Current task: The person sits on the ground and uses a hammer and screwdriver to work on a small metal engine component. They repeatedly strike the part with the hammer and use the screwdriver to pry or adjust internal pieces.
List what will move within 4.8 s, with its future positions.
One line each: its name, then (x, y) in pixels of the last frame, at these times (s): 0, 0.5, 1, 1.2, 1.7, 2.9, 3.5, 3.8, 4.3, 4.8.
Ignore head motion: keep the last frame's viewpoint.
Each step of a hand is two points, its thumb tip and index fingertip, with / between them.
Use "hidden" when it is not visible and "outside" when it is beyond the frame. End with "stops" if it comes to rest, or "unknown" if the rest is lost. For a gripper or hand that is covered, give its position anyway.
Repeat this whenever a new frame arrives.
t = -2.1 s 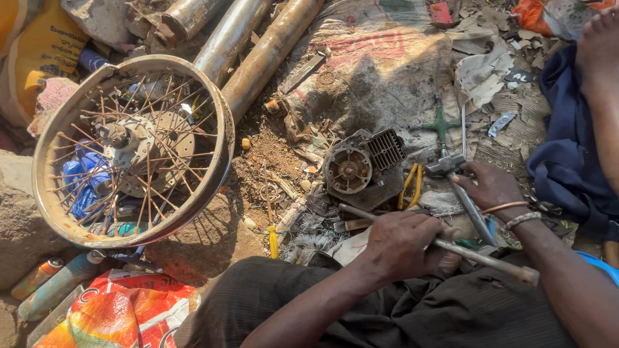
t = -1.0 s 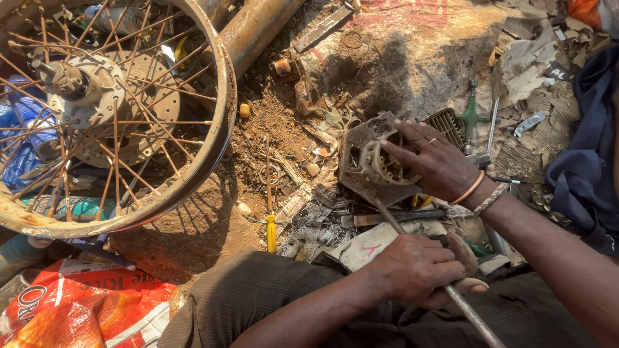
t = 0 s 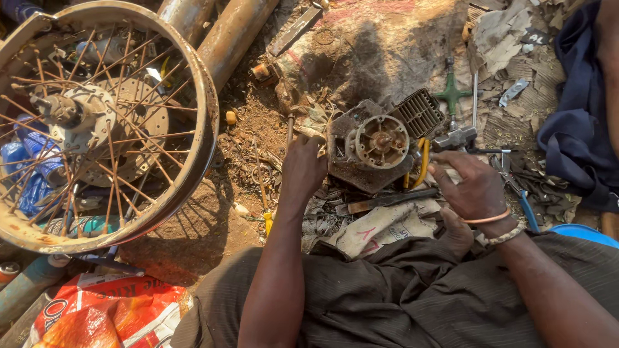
small finned engine block: (394, 131) (394, 131) (379, 106) (378, 106) (383, 121) stops
steel hammer: (460, 147) (460, 147) (460, 147) (460, 147) (460, 147) (460, 147) (460, 147) (460, 147) (471, 145) (584, 144)
rusty flat chisel: (389, 201) (389, 201) (389, 201) (389, 201) (389, 201) (416, 194) (354, 144) (358, 147) (356, 145) (366, 141)
left hand: (328, 156)/(321, 141) (345, 157)/(337, 158) (348, 157)/(337, 157) (341, 157)/(336, 164) (293, 146)/(290, 153) (331, 153)/(328, 157) (356, 161)/(357, 149) (356, 161)/(360, 140) (356, 162)/(364, 144) (360, 160)/(363, 145)
right hand: (426, 168)/(434, 154) (399, 167)/(422, 121) (353, 122)/(365, 86) (354, 126)/(360, 91) (369, 155)/(367, 109) (454, 193)/(457, 180) (415, 162)/(426, 122) (464, 163)/(491, 146) (473, 162)/(481, 153) (545, 177)/(535, 181)

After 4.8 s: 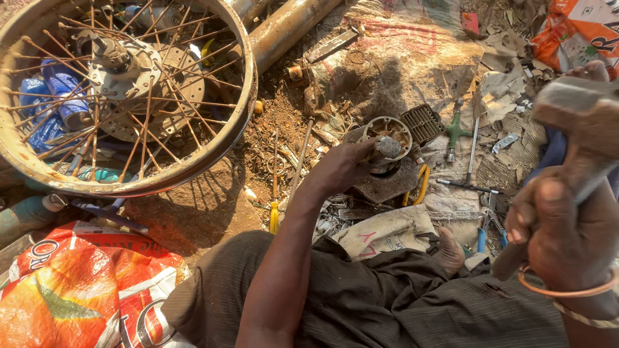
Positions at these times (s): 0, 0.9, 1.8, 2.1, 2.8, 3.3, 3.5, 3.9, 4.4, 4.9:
small finned engine block: (400, 135) (400, 135) (400, 135) (400, 135) (399, 135) (405, 139) (390, 166) (400, 146) (394, 136) (396, 137)
steel hammer: (580, 159) (479, 166) (564, 174) (493, 189) (455, 191) (456, 189) (459, 191) (469, 190) (518, 169) (501, 148)
rusty flat chisel: (385, 149) (385, 151) (354, 139) (322, 119) (289, 178) stops
left hand: (373, 168)/(377, 155) (379, 161)/(387, 135) (364, 154)/(355, 156) (326, 135)/(313, 136) (386, 184)/(379, 122) (403, 144)/(372, 134) (400, 143)/(359, 157) (411, 102)/(389, 92) (383, 132)/(389, 130) (391, 131)/(395, 129)
right hand: (545, 188)/(533, 194) (470, 196)/(482, 205) (514, 194)/(524, 211) (458, 186)/(462, 189) (440, 217)/(453, 208) (448, 218)/(450, 206) (447, 218)/(449, 206) (443, 204)/(450, 194) (496, 189)/(483, 183) (491, 181)/(480, 178)

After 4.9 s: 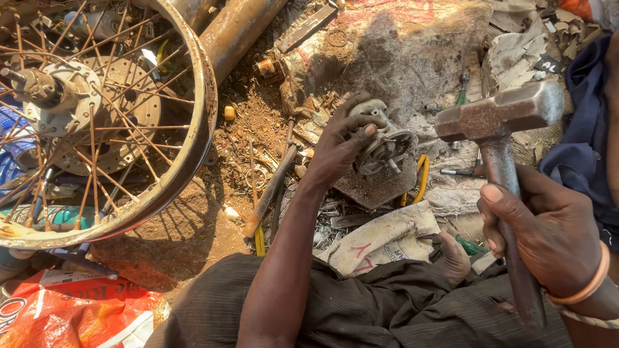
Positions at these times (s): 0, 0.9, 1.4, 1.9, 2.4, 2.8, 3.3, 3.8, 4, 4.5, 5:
small finned engine block: (381, 141) (382, 139) (383, 139) (381, 139) (382, 140) (380, 141) (379, 138) (376, 136) (368, 129) (356, 93) (356, 93)
steel hammer: (501, 169) (496, 133) (518, 146) (484, 169) (489, 193) (474, 208) (460, 215) (454, 211) (453, 208) (459, 202) (469, 195)
left hand: (376, 131)/(381, 128) (380, 134)/(385, 131) (379, 131)/(381, 131) (375, 128)/(376, 132) (371, 124)/(372, 134) (359, 117)/(367, 126) (356, 114)/(365, 118) (339, 103)/(345, 108) (324, 98)/(326, 104) outside (280, 271)/(263, 263)
right hand: (494, 192)/(482, 184) (483, 158)/(487, 142) (499, 181)/(496, 170) (467, 199)/(464, 175) (480, 210)/(474, 205) (463, 200)/(455, 205) (440, 199)/(425, 208) (440, 204)/(445, 195) (438, 211)/(448, 193) (441, 201)/(444, 188) (504, 233)/(488, 199)

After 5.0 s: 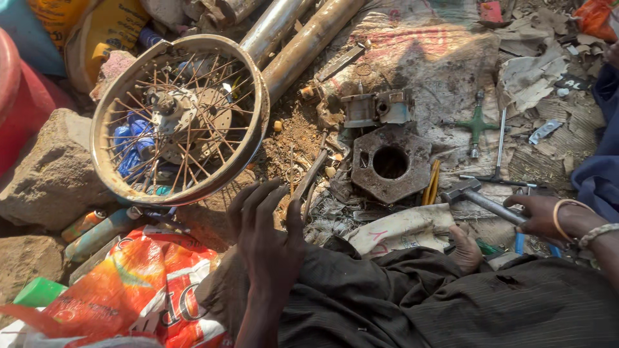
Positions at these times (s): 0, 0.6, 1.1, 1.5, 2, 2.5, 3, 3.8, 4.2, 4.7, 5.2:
small finned engine block: (377, 109) (387, 109) (394, 110) (390, 154) (383, 160) stops
steel hammer: (486, 202) (487, 181) (494, 187) (492, 194) (480, 191) (486, 191) (509, 218) (479, 169) stops
left hand: (292, 209)/(281, 197) (363, 130)/(377, 83) (371, 133)/(383, 89) (391, 191)/(372, 136) (356, 139)/(360, 149) (352, 130)/(354, 136) (319, 148)/(321, 148) (365, 149)/(356, 141) (360, 151)/(350, 146) (364, 156)/(348, 146) (353, 157)/(336, 175)
right hand: (515, 231)/(500, 203) (503, 233)/(482, 208) (500, 235)/(474, 212) (496, 234)/(474, 213) (497, 238)/(476, 202) (487, 234)/(473, 193) (515, 238)/(503, 221) (492, 184)/(484, 162) (492, 186)/(491, 170) (406, 177)/(420, 135) (408, 169)/(411, 131)

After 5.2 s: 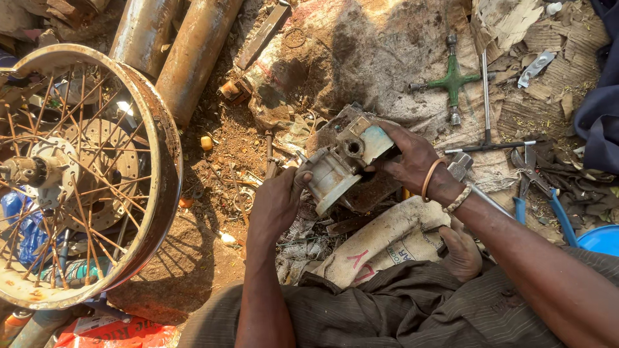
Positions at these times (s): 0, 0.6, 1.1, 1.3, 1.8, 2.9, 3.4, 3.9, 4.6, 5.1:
small finned engine block: (348, 162) (375, 157) (376, 155) (371, 151) (369, 136) (348, 162) (362, 156) (336, 153) (339, 171) (339, 171)
rusty flat chisel: (266, 184) (266, 184) (266, 184) (266, 184) (266, 184) (266, 184) (266, 184) (266, 184) (266, 184) (259, 200)
left hand: (309, 173)/(297, 191) (338, 180)/(334, 174) (340, 177)/(331, 170) (342, 172)/(329, 159) (363, 192)/(320, 139) (308, 158)/(311, 154) (356, 178)/(341, 155) (312, 157)/(307, 144) (253, 142)/(259, 139) (273, 190)/(259, 191)
right hand: (381, 167)/(375, 118) (409, 167)/(407, 113) (403, 163)/(405, 109) (395, 158)/(399, 103) (384, 134)/(393, 89) (363, 156)/(378, 118) (376, 137)/(392, 124) (367, 154)/(384, 136) (467, 214)/(483, 191) (474, 194)/(478, 178)

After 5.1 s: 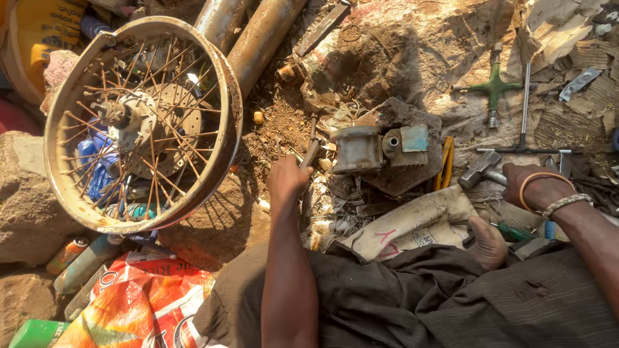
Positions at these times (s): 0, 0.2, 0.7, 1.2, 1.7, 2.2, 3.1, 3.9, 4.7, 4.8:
steel hammer: (495, 177) (501, 185) (520, 191) (520, 190) (518, 182) (506, 174) (429, 164) (452, 145) (478, 106) (483, 103)
rusty flat chisel: (302, 169) (300, 171) (272, 182) stops
dark steel chisel: hidden hidden hidden hidden (447, 233) (377, 156) (368, 142) (370, 135) stops
white sack scrap with red marks: (408, 226) (408, 226) (408, 226) (430, 222) (440, 224) (411, 226) stops
left hand: (309, 169)/(296, 169) (305, 168)/(298, 164) (363, 211)/(362, 214) (401, 224)/(391, 223) (439, 230)/(454, 219) (354, 161)/(362, 152) (369, 155)/(375, 144) (364, 137)/(377, 122) (369, 140)/(376, 125) (372, 140)/(380, 124)
right hand: (504, 195)/(510, 181) (506, 192)/(504, 177) (505, 197)/(503, 184) (504, 196)/(497, 179) (503, 198)/(492, 173) (481, 194)/(484, 162) (438, 170)/(454, 187) (464, 163)/(462, 169) (514, 136)/(501, 136) (520, 140)/(503, 138)

